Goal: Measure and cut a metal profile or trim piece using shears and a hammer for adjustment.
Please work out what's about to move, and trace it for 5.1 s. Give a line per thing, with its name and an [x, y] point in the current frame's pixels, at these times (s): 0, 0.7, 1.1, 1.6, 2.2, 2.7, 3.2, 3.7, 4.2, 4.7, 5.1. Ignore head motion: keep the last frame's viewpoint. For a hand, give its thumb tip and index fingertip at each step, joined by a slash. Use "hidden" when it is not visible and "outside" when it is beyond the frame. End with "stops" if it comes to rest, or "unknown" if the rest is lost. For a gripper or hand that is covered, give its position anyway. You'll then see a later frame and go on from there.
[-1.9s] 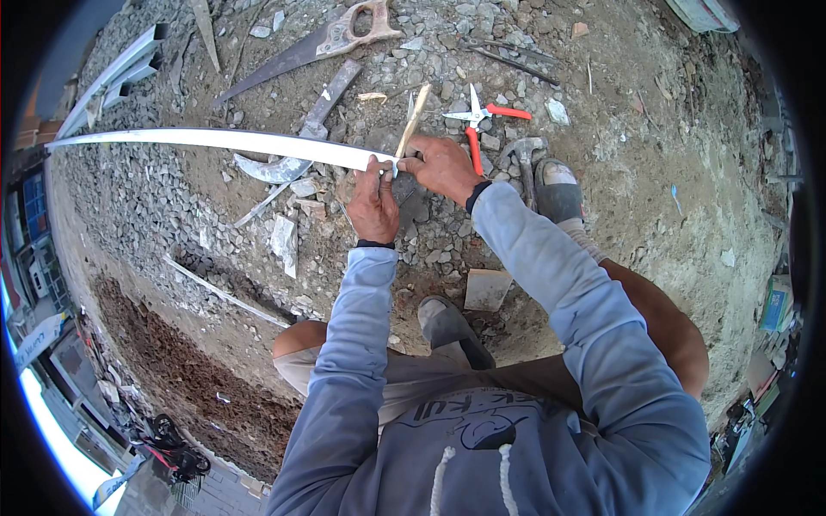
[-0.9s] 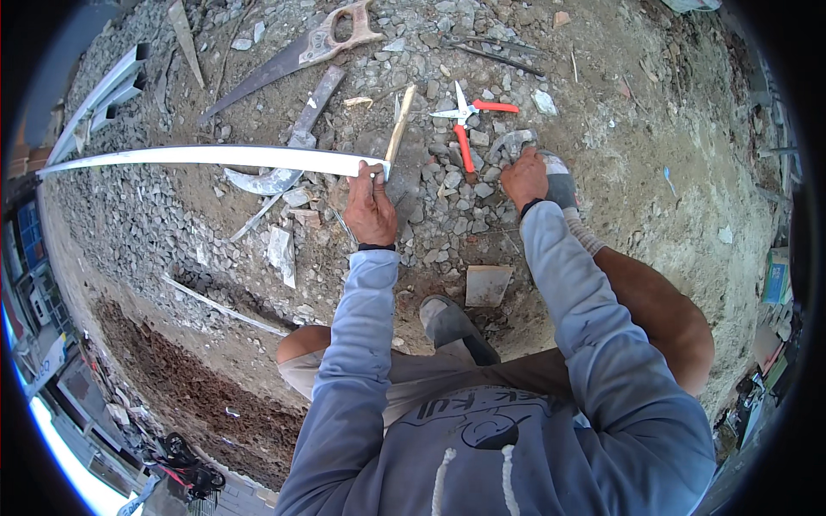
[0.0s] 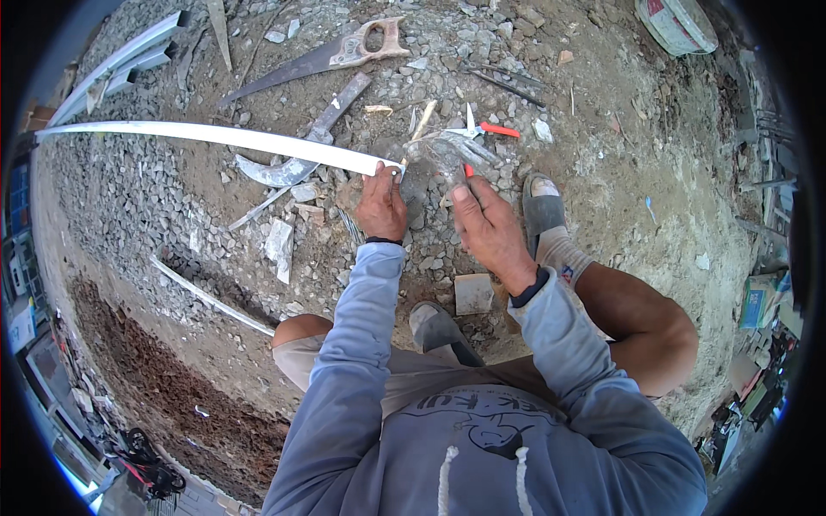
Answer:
claw hammer: [466, 200] [438, 212] [438, 217] [440, 216] [449, 209] [437, 214] [471, 202] [476, 198] [453, 204] [444, 197] [441, 202]
right hand: [458, 189]/[456, 194] [432, 213]/[441, 202] [432, 218]/[441, 198] [429, 217]/[439, 199] [435, 217]/[445, 200] [426, 217]/[439, 201] [454, 187]/[462, 187] [460, 192]/[466, 190] [445, 208]/[447, 190] [430, 202]/[436, 188] [436, 211]/[440, 200]

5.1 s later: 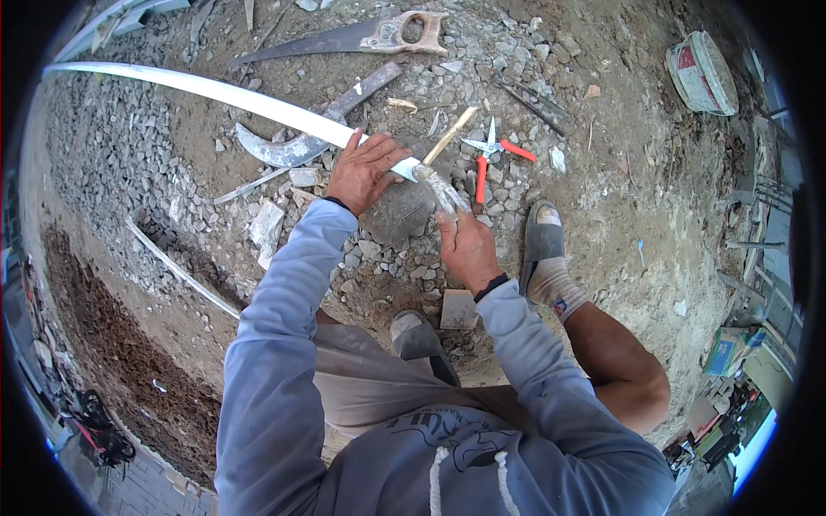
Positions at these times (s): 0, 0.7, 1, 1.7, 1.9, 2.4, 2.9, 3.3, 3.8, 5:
long white metal profile: [249, 101] [258, 104] [265, 101] [259, 101] [257, 100] [269, 102] [271, 101] [270, 102] [262, 103] [251, 102]
claw hammer: [456, 217] [472, 248] [440, 243] [454, 239] [467, 233] [459, 174] [447, 167] [448, 166] [459, 176] [479, 230]
right hand: [444, 223]/[451, 212] [479, 214]/[462, 230] [462, 205]/[438, 228] [466, 203]/[446, 229] [464, 211]/[453, 227] [454, 123]/[450, 136] [445, 115]/[446, 130] [446, 116]/[446, 130] [461, 117]/[456, 131] [458, 234]/[465, 217]

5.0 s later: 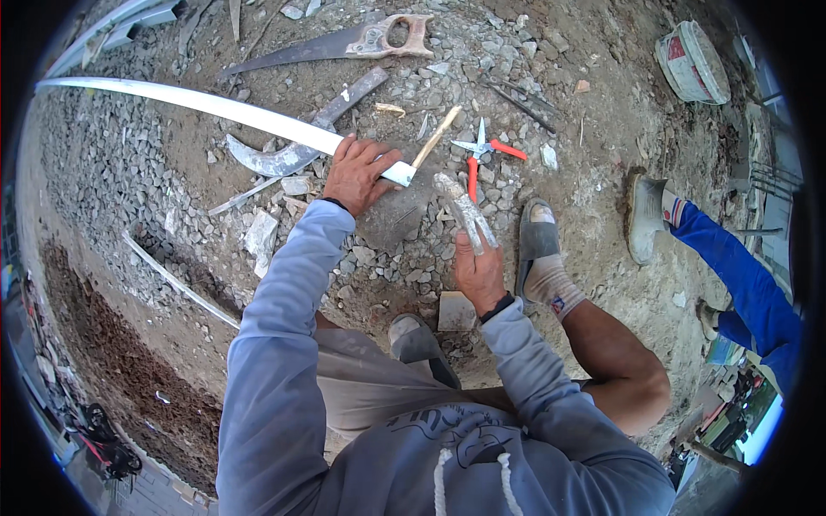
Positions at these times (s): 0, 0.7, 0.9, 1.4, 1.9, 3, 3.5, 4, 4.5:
long white metal profile: [243, 112] [260, 112] [254, 113] [250, 113] [253, 110] [251, 107] [242, 109] [238, 112] [243, 108]
claw hammer: [475, 232] [451, 236] [442, 244] [461, 242] [436, 220] [447, 224] [498, 247] [506, 240] [485, 204]
right hand: [454, 237]/[460, 220] [473, 195]/[446, 220] [461, 200]/[435, 225] [472, 212]/[452, 236] [438, 227]/[448, 216] [446, 229]/[454, 214] [469, 245]/[467, 218] [460, 245]/[472, 225] [471, 207]/[478, 204]

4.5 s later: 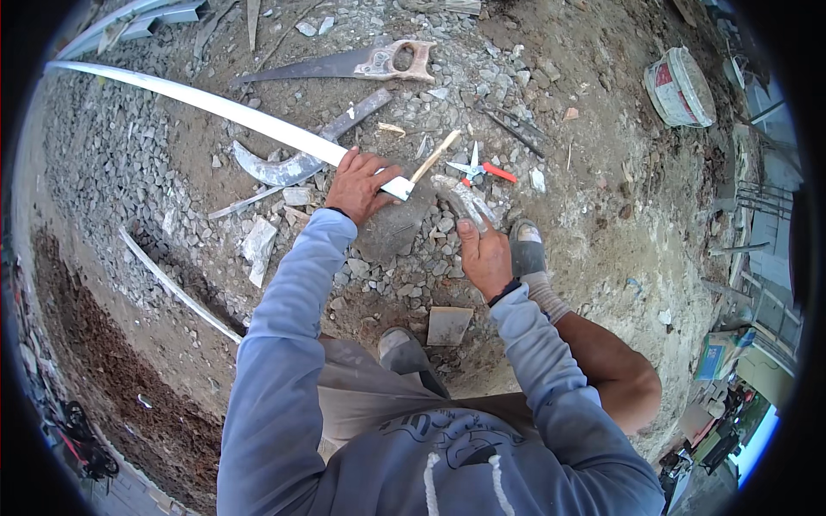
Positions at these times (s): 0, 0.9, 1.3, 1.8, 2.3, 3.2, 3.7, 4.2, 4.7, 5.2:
long white metal profile: [250, 117] [248, 115] [267, 124] [253, 141] [251, 164] [247, 145] [257, 130] [269, 144] [268, 125] [261, 136]
short wooden stick: [435, 156] [431, 157] [414, 171] [400, 198] [388, 218] [393, 202] [417, 186] [416, 221] [401, 221] [400, 219]
claw hammer: [474, 221] [531, 218] hidden hidden hidden hidden [512, 207] stops
left hand: [392, 202]/[399, 173] [397, 206]/[398, 172] [400, 205]/[382, 167] [359, 212]/[369, 203] [349, 219]/[366, 208] [357, 179]/[361, 182] [358, 180]/[374, 169] [427, 226]/[399, 205] [419, 207]/[399, 198] [410, 209]/[398, 206]
right hand: [461, 222]/[468, 220] [524, 224]/[531, 212] [434, 167]/[418, 145] [414, 193]/[405, 189] [406, 208]/[392, 206] [428, 190]/[405, 183] [519, 200]/[525, 182] [514, 211]/[519, 195] stops

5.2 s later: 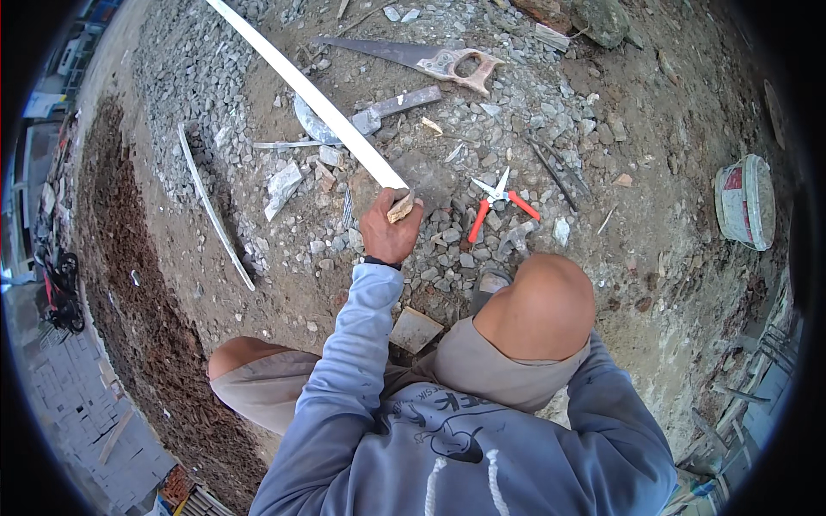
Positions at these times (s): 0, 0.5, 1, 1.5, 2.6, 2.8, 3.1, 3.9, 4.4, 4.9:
long white metal profile: [307, 90] [328, 80] [330, 90] [349, 71] [334, 89] [337, 86] [338, 83] [346, 86] [317, 99] [318, 98]
short wooden stick: [401, 208] [400, 207] [391, 218] [405, 196] [389, 214] [393, 211] [394, 209] [405, 209] [396, 214] [430, 177]
left hand: [414, 202]/[406, 196] [406, 207]/[401, 192] [402, 219]/[414, 238] [389, 199]/[429, 214] [382, 196]/[397, 193] [388, 195]/[400, 193] [391, 192]/[401, 193] [399, 197]/[413, 199] [410, 202]/[397, 188] [440, 189]/[416, 174]
right hand: [525, 256]/[537, 246] [531, 256]/[543, 248] [522, 251]/[534, 244] [521, 241]/[534, 236] [381, 154]/[400, 141] [388, 152]/[400, 137] [391, 155]/[402, 141] [399, 156]/[417, 138] [382, 161]/[403, 174] [425, 186]/[428, 168]

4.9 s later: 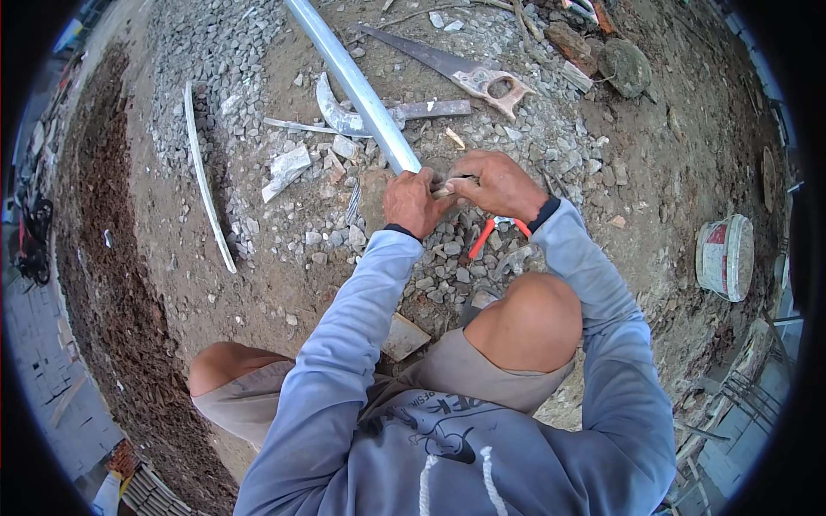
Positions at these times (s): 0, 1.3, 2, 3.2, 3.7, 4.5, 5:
long white metal profile: [355, 85] [378, 102] [383, 110] [387, 116] [380, 102] [366, 89] [355, 67]
short wooden stick: [450, 188] [466, 179] hidden [476, 175] [476, 171] stops
small nail: hidden hidden hidden hidden [406, 176] [427, 182] [428, 184]
left hand: [454, 202]/[433, 183] [433, 205]/[430, 182] [434, 206]/[430, 181] [416, 233]/[411, 223] [416, 179]/[408, 164] [427, 187]/[423, 180] [428, 191]/[427, 178]
right hand: [450, 197]/[453, 179] [467, 163]/[478, 155] [461, 190]/[452, 185] [456, 191]/[449, 186] [454, 189]/[451, 185] [452, 190]/[447, 184] [450, 191]/[443, 184]

